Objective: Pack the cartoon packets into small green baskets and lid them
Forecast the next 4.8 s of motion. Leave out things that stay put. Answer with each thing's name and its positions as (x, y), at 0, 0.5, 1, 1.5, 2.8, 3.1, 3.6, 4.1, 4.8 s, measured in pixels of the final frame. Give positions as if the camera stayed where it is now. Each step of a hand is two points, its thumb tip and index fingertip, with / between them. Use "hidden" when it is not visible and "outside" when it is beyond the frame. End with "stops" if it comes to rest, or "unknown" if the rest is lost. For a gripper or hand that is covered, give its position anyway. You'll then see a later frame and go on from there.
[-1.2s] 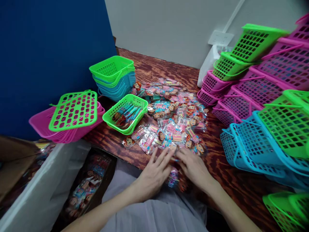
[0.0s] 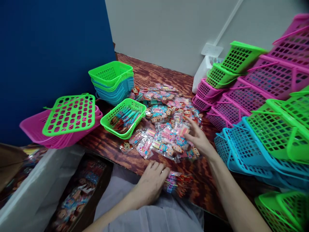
left hand: (163, 181)/(169, 172) (163, 183)/(169, 171) (156, 184)/(166, 170) (158, 183)/(168, 169) (158, 178)/(172, 172) (159, 178)/(172, 172) (165, 176)/(177, 166) (166, 179)/(174, 169) (165, 184)/(172, 168)
right hand: (182, 134)/(181, 122) (169, 141)/(164, 133) (178, 153)/(165, 142) (181, 171)/(176, 145) (188, 180)/(178, 175) (186, 179)/(177, 175) (181, 175)/(175, 173) (197, 159)/(192, 157) (171, 133)/(171, 132)

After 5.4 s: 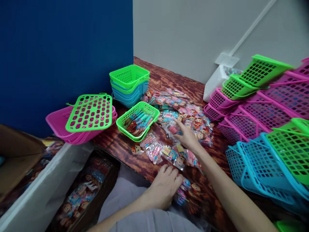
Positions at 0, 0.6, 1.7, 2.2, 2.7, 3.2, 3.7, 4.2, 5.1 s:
stack of cartoon packets: (187, 193) (185, 192) (188, 193) (186, 190) (185, 189) (182, 192) stops
pink cartoon packet: (174, 130) (176, 163) hidden hidden hidden hidden hidden hidden hidden
yellow cartoon packet: hidden hidden (185, 151) (168, 149) (165, 150) (149, 143) (156, 141) hidden hidden
left hand: (176, 192)/(183, 178) (175, 189)/(181, 176) (178, 181)/(190, 169) (177, 188)/(184, 170) (176, 189)/(182, 169) (176, 187)/(182, 170) (175, 191)/(183, 169) (175, 190)/(178, 175) (175, 192)/(183, 169)
right hand: (173, 136)/(171, 127) (190, 179)/(181, 161) (195, 183)/(184, 177) (172, 149)/(168, 145) (157, 149)/(160, 152) (149, 149)/(149, 149) (159, 144)/(158, 142) (144, 159)/(138, 156) (156, 141)/(155, 139)

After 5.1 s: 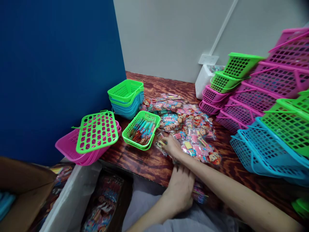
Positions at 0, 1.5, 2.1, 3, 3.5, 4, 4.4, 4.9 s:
stack of cartoon packets: (200, 192) (192, 180) (190, 179) (191, 180) stops
pink cartoon packet: (162, 143) (191, 159) hidden hidden hidden hidden hidden hidden
pink cartoon packet: hidden hidden hidden hidden (188, 152) (188, 152) (182, 152) (183, 158)
left hand: (193, 192)/(196, 167) (175, 185)/(186, 165) (174, 185)/(185, 164) (176, 184)/(187, 166) (179, 181)/(189, 165) (180, 181)/(187, 162) (180, 182)/(187, 162) (181, 183)/(186, 165)
right hand: (163, 145)/(162, 143) (199, 161)/(188, 156) (190, 160)/(189, 162) (190, 163)/(184, 160) (191, 145)/(191, 144) (192, 143)/(190, 142) (186, 149)/(186, 151) (184, 153)/(184, 152)

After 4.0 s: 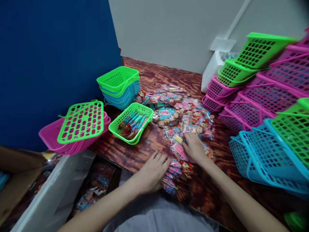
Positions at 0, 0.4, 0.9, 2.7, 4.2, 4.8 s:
stack of cartoon packets: (176, 178) (175, 179) (177, 179) (151, 128) (147, 131) (153, 132)
pink cartoon packet: (179, 150) (171, 149) (172, 156) hidden hidden hidden
left hand: (162, 179)/(173, 161) (162, 181)/(174, 162) (164, 182)/(172, 164) (150, 124)/(154, 123) (149, 127)/(149, 122) (148, 134)/(152, 135)
right hand: (184, 141)/(182, 140) (175, 147)/(174, 150) (172, 152)/(172, 150) (161, 121)/(154, 116) (145, 129)/(141, 120) (162, 125)/(155, 119)

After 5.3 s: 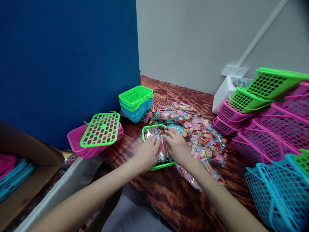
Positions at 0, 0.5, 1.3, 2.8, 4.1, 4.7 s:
stack of cartoon packets: (160, 147) (161, 153) (158, 154) (154, 152) (148, 150) (151, 146)
small green basket: (158, 148) (158, 148) (158, 148) (158, 148) (150, 151) (148, 146)
red-haired doll packet: hidden hidden hidden hidden (190, 174) (210, 174)
left hand: (161, 149)/(165, 142) (156, 150)/(160, 141) (152, 149)/(154, 147) (149, 158)/(150, 163) (157, 153)/(166, 146) (161, 156)/(167, 142)
right hand: (166, 140)/(161, 135) (155, 136)/(157, 142) (163, 155)/(160, 158) (160, 161)/(158, 149) (205, 180)/(201, 167) (211, 180)/(211, 182)

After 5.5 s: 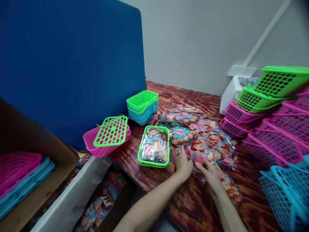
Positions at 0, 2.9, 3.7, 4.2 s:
red-haired doll packet: (198, 155) (199, 184) (201, 186) (201, 186)
left hand: (189, 161)/(183, 147) outside/(128, 231) (139, 154)/(137, 153) (136, 152)/(136, 153)
right hand: (192, 163)/(195, 164) (213, 198)/(214, 193) (169, 156)/(168, 158) (170, 147)/(172, 154)

